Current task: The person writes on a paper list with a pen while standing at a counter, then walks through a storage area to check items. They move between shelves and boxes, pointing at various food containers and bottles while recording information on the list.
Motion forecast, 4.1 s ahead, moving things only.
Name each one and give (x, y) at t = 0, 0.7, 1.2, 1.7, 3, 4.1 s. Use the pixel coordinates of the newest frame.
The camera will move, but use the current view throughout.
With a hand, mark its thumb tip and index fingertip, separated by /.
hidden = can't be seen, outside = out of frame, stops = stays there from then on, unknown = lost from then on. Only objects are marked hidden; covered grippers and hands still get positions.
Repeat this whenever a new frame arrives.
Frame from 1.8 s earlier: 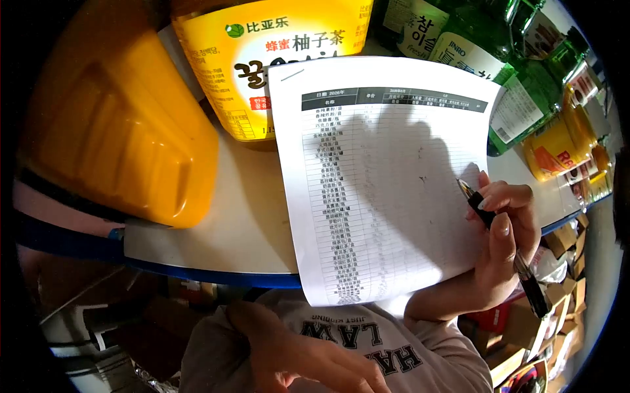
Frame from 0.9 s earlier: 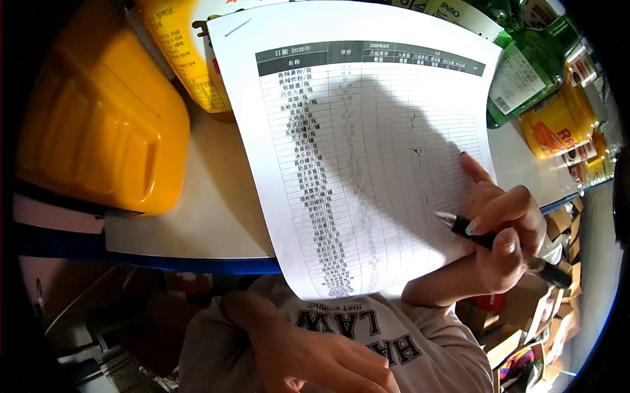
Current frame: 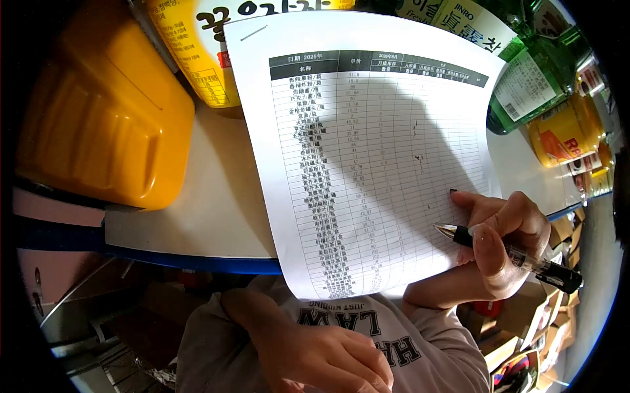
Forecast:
right hand: (473, 237)/(486, 239) (475, 235)/(486, 239) (466, 232)/(480, 238) (465, 234)/(479, 236) (466, 237)/(484, 228) (441, 262)/(486, 230)

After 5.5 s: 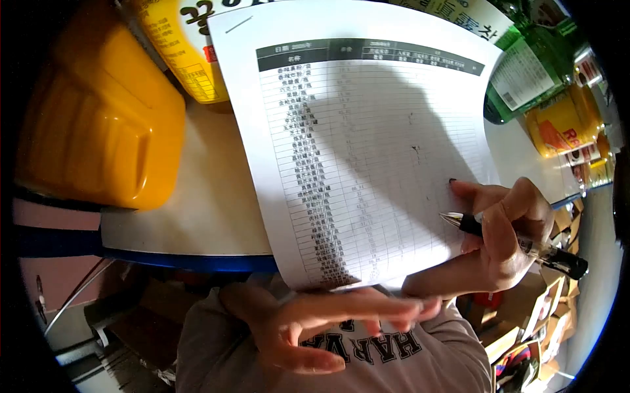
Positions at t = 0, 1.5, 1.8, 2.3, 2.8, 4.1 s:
left hand: (332, 375)/(408, 304) (394, 319)/(386, 306) (395, 317)/(387, 307) (393, 320)/(379, 316) (390, 319)/(390, 311) outside
right hand: (481, 216)/(490, 223) (456, 244)/(483, 215) (444, 256)/(483, 212) (438, 256)/(480, 211) (441, 252)/(483, 210) (495, 212)/(502, 222)

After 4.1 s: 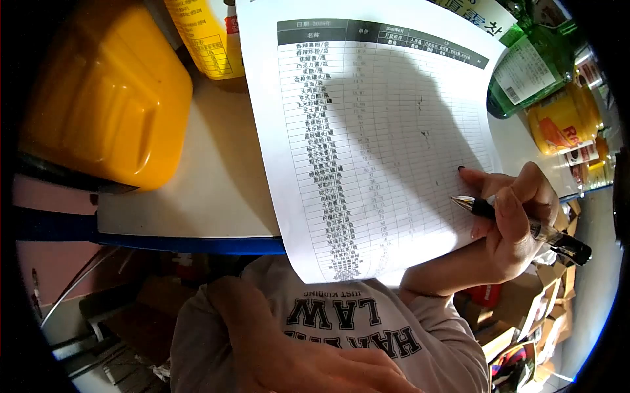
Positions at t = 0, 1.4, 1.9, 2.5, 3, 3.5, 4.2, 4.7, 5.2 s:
black pen: (532, 227) (525, 229) (527, 228) (529, 230) (531, 232) (531, 226) (502, 206) (520, 184) (497, 156)
left hand: outside outside outside (420, 377)/(417, 362) (429, 330)/(438, 298) (418, 348)/(431, 306) outside outside outside
right hand: (501, 199)/(508, 211) (448, 227)/(501, 185) (461, 225)/(495, 182) (488, 204)/(497, 201) (497, 204)/(501, 194) (491, 213)/(500, 193) (494, 199)/(476, 177) (485, 195)/(465, 178) (461, 192)/(436, 173)

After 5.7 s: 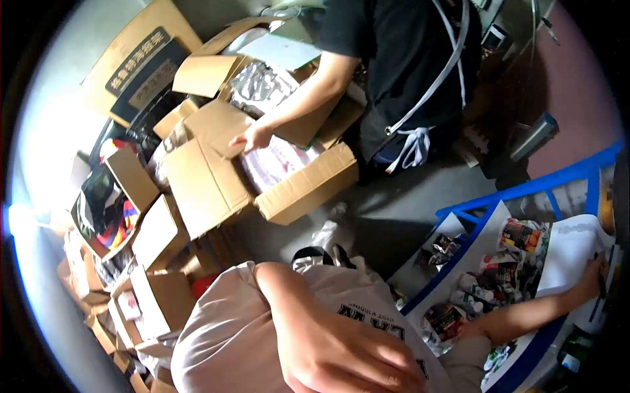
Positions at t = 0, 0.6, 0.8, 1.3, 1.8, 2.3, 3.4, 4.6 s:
stapled white paper list: (576, 255) (576, 255) (576, 255) (576, 255) (571, 273) (586, 220) (540, 304) (370, 285)
black pen: (600, 280) (602, 277) (600, 280) (587, 323) (589, 325) (578, 326) outside outside
left hand: outside (387, 318)/(461, 301) (425, 325)/(476, 306) (516, 234)/(489, 243) (591, 226)/(581, 228) (598, 170)/(595, 173) (477, 330)/(452, 315) (70, 313)/(74, 313)

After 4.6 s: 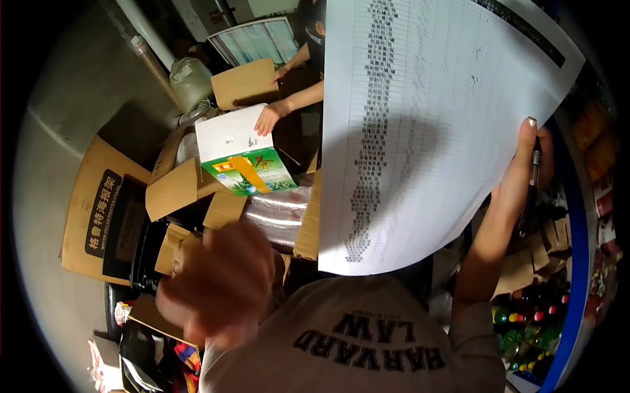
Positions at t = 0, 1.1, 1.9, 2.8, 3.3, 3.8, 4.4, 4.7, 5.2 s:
stapled white paper list: (433, 128) (445, 138) (424, 125) (420, 128) (406, 125) (397, 125) (389, 127) (408, 123) (401, 129)
black pen: (532, 187) (546, 208) (523, 172) (519, 186) (500, 154) (489, 158) (479, 159) (482, 151) (466, 155)
left hand: (229, 320)/(238, 318) outside (324, 230)/(322, 237) (317, 221)/(307, 241) (313, 205)/(304, 228) (306, 206)/(298, 227) (300, 211)/(292, 233) (310, 211)/(303, 233) (312, 220)/(318, 221)
right hand: (531, 120)/(521, 126) (549, 140)/(539, 149) (517, 120)/(509, 124) (510, 120)/(505, 120) (488, 104)/(485, 113) (477, 102)/(474, 109) (463, 102)/(462, 112) (468, 108)/(466, 111) (441, 124)/(450, 125)

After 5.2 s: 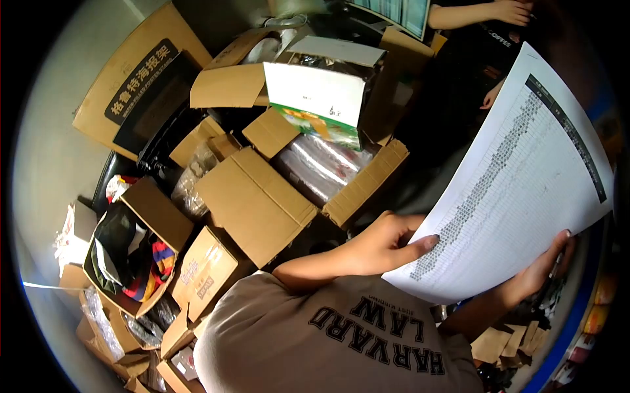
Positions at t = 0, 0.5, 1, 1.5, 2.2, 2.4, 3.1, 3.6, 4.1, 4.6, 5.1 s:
stapled white paper list: (522, 192) (498, 201) (482, 233) (458, 285) (461, 338) (473, 334) (474, 354) (462, 358) (470, 330) (462, 337) (455, 339)
black pen: (557, 265) (545, 272) (516, 325) (496, 365) outside outside outside outside outside outside outside
left hand: (434, 243)/(430, 242) (313, 327)/(333, 304) (221, 384)/(229, 383) outside outside (345, 382)/(345, 374) (374, 384)/(355, 380) (362, 385)/(338, 381) outside outside outside
right hand: (565, 234)/(560, 228) (543, 251)/(550, 237) (517, 287)/(525, 274) (522, 330)/(520, 322) (520, 371)/(516, 359) (523, 369)/(518, 358) (524, 371)/(518, 359) (520, 373)/(516, 360) (520, 374)/(518, 360) (514, 381)/(511, 367) (509, 382)/(505, 370)

